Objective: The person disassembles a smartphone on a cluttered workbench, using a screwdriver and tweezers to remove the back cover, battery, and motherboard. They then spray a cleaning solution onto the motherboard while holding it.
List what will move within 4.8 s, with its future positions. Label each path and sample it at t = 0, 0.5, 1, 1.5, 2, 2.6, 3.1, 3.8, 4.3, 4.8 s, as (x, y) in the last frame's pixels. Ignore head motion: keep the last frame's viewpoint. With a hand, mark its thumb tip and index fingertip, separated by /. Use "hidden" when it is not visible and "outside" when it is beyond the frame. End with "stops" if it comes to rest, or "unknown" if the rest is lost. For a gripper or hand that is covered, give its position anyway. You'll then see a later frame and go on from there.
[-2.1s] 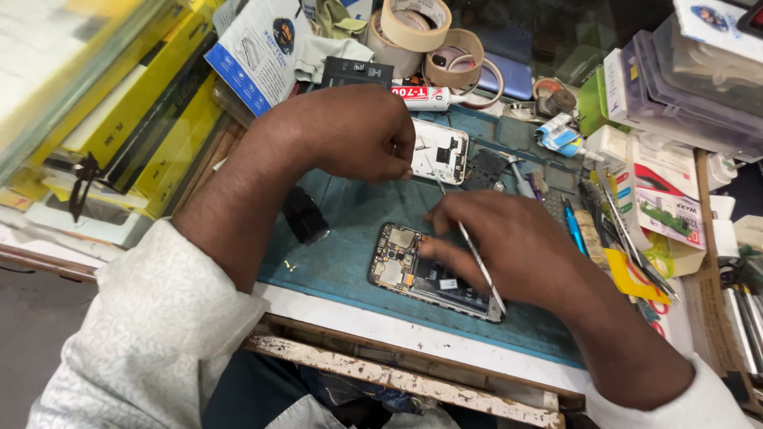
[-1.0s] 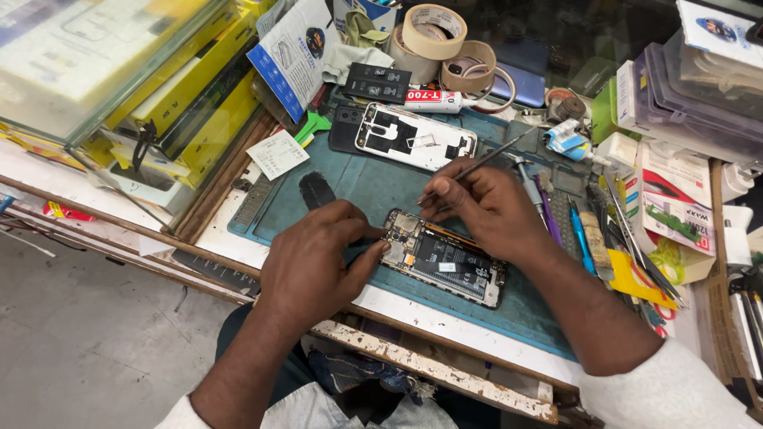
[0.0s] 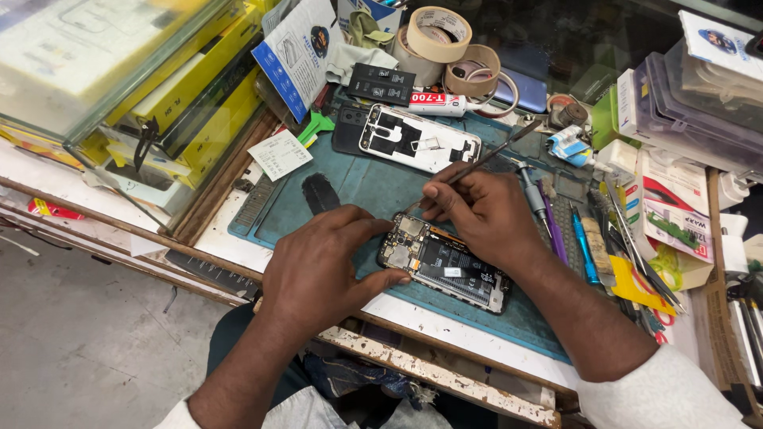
metal pry tool: (475, 166) (473, 160) (472, 164) (470, 168) (467, 170) (484, 164) (493, 165) (500, 192) (508, 193) (513, 197)
phone motherboard: (403, 242) (403, 242) (403, 242) (403, 242) (403, 242) (407, 237) (408, 235) (415, 227) (438, 237) (464, 288)
left hand: (405, 284)/(384, 226) (405, 284)/(384, 227) (405, 284)/(385, 224) (393, 277)/(391, 229) (388, 268)/(389, 233) (395, 261)/(391, 251) (394, 260)/(392, 248) (395, 254)/(398, 244) (405, 268)/(410, 259) (429, 318)/(442, 307)
right hand: (433, 189)/(429, 194) (434, 183)/(430, 193) (410, 217)/(415, 210) (426, 192)/(424, 200) (424, 195)/(423, 200) (436, 185)/(429, 189) (444, 185)/(439, 184) (458, 182)/(449, 187) (467, 182)/(450, 187) (467, 182)/(455, 188)

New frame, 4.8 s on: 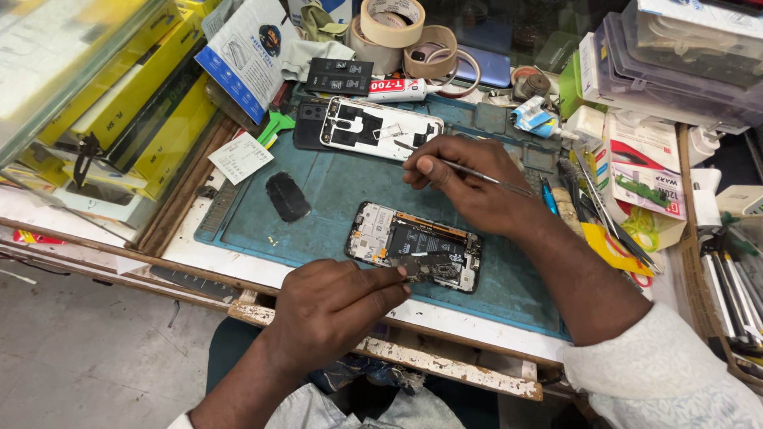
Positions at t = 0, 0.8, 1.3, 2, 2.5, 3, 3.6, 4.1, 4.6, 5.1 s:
metal pry tool: (470, 172) (428, 221) (422, 224) (427, 208) (431, 204) (448, 191) (446, 195) (476, 182) (471, 192) (473, 196)
phone motherboard: (427, 267) (426, 284) (421, 288) (422, 282) (420, 283) (418, 283) (418, 283) (418, 283) (420, 283) (416, 256)
opened smartphone body with battery: (415, 247) (410, 244) (406, 242) (411, 221) stops
left hand: (391, 301)/(402, 289) (388, 318)/(394, 307) (387, 324)/(394, 310) (388, 313)/(395, 305) (381, 309)/(393, 295) (408, 332)/(407, 313) outside (397, 302)/(399, 256) (395, 301)/(392, 276) (394, 251)/(387, 246)
right hand: (421, 161)/(414, 169) (397, 269)/(398, 212) (400, 274)/(397, 214) (403, 253)/(407, 199) (397, 247)/(410, 198) (403, 195)/(420, 185) (407, 198)/(424, 188) (432, 168)/(420, 162) (450, 184)/(439, 175) (444, 183)/(436, 177)

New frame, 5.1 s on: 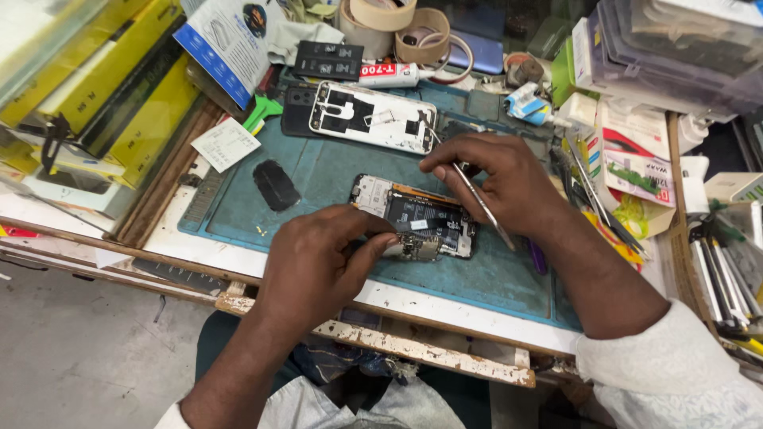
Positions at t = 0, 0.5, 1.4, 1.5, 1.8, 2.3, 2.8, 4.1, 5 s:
metal pry tool: (469, 185) (473, 188) (480, 202) (465, 203) (463, 219) (469, 228) (466, 222) (466, 194) (470, 197)
phone motherboard: (411, 247) (405, 249) (404, 245) (404, 245) (403, 245) (403, 243) (399, 243) (392, 213) (394, 212)
left hand: (390, 241)/(382, 236) (383, 244)/(380, 233) (380, 243)/(384, 222) (380, 243)/(384, 223) (379, 241)/(382, 221) (378, 238)/(379, 217) (372, 229)/(375, 210) (365, 219)/(362, 205) (363, 221)/(363, 206)
right hand: (439, 171)/(430, 165) (434, 172)/(422, 161) (431, 188)/(419, 179) (428, 208)/(418, 199) (427, 230)/(417, 217) (422, 233)/(422, 226) (418, 229)/(423, 226) (422, 198)/(411, 183) (420, 204)/(427, 196)

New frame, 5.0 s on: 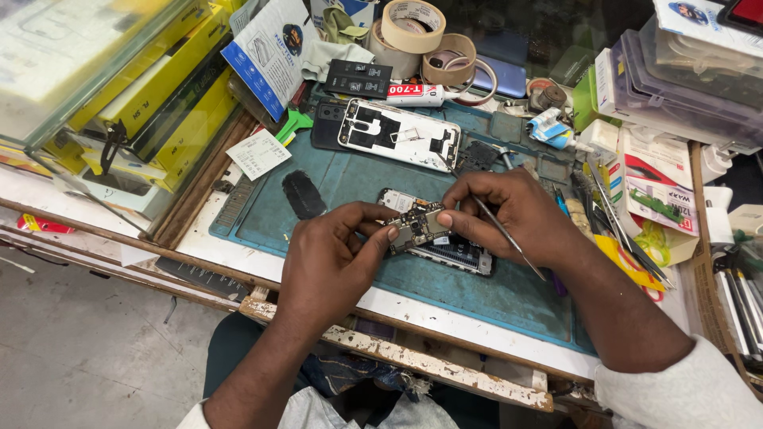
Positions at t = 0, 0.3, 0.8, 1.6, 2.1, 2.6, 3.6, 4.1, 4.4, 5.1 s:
metal pry tool: (492, 217) (492, 218) (494, 233) (484, 234) (486, 229) (485, 235) stops
phone motherboard: (418, 228) (421, 232) (420, 236) (422, 242) (419, 237) (417, 241) stops
left hand: (389, 235)/(389, 220) (395, 239)/(394, 221) (403, 254)/(399, 232) (399, 260)/(393, 249) (399, 243)/(398, 222) (398, 245)/(399, 225) (401, 245)/(402, 232) (399, 246)/(400, 230) (417, 284)/(403, 219) (412, 276)/(403, 217)
right hand: (444, 221)/(450, 215) (445, 221)/(451, 216) (443, 232)/(448, 222) (448, 248)/(446, 232) (443, 234)/(444, 220) (437, 237)/(442, 227) (428, 238)/(455, 235) (431, 233)/(451, 234) (432, 227)/(457, 231) (433, 229)/(457, 231)

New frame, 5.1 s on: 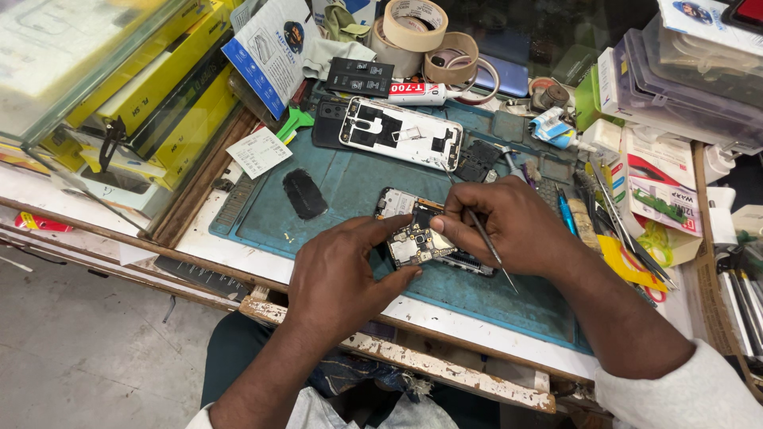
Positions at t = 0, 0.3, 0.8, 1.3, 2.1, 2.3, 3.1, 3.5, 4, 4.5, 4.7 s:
metal pry tool: (483, 234) (487, 237) (485, 234) (479, 236) (482, 231) (480, 231) (498, 207) (474, 214) (481, 221) stops
phone motherboard: (420, 243) (419, 244) (420, 243) (416, 244) (420, 232) (419, 232) (413, 236) (414, 232) stops
left hand: (415, 275)/(406, 216) (411, 278)/(407, 210) (397, 259)/(388, 243) (376, 253)/(379, 249) (402, 250)/(399, 226) (399, 244)/(397, 225) (398, 239)/(392, 227) (397, 238)/(392, 223) (397, 238)/(396, 219) (410, 265)/(391, 206) (408, 260)/(392, 207)
right hand: (436, 228)/(460, 230) (436, 235)/(460, 234) (445, 252)/(461, 232) (445, 259)/(457, 238) (444, 245)/(453, 224) (441, 245)/(453, 223) (457, 202)/(441, 180) (437, 268)/(425, 196) (438, 255)/(431, 200) stops

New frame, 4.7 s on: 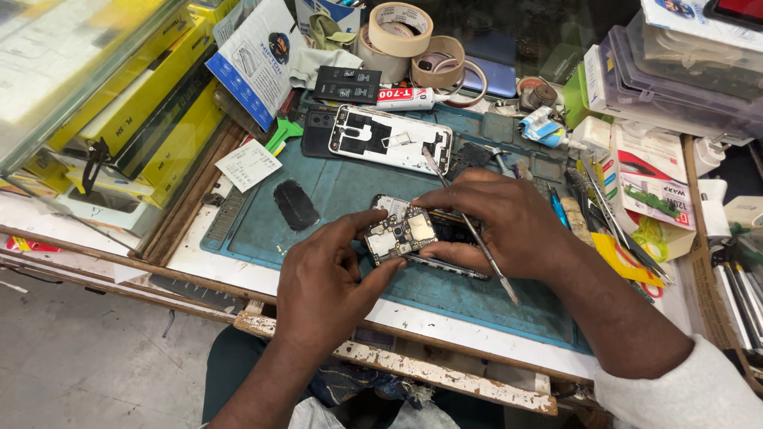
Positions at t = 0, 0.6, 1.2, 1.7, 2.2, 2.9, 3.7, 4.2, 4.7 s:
metal pry tool: (470, 225) (513, 188) (517, 180) (516, 198) (512, 203) (507, 200) (515, 195) (514, 200) (512, 202)
right hand: (429, 261)/(420, 203) (465, 186)/(437, 166) (459, 199)/(449, 192) (452, 224)/(445, 220) (449, 231)/(440, 223) (449, 228)/(442, 223) (453, 223)/(445, 217) (453, 226)/(449, 222) (450, 229)/(444, 224)

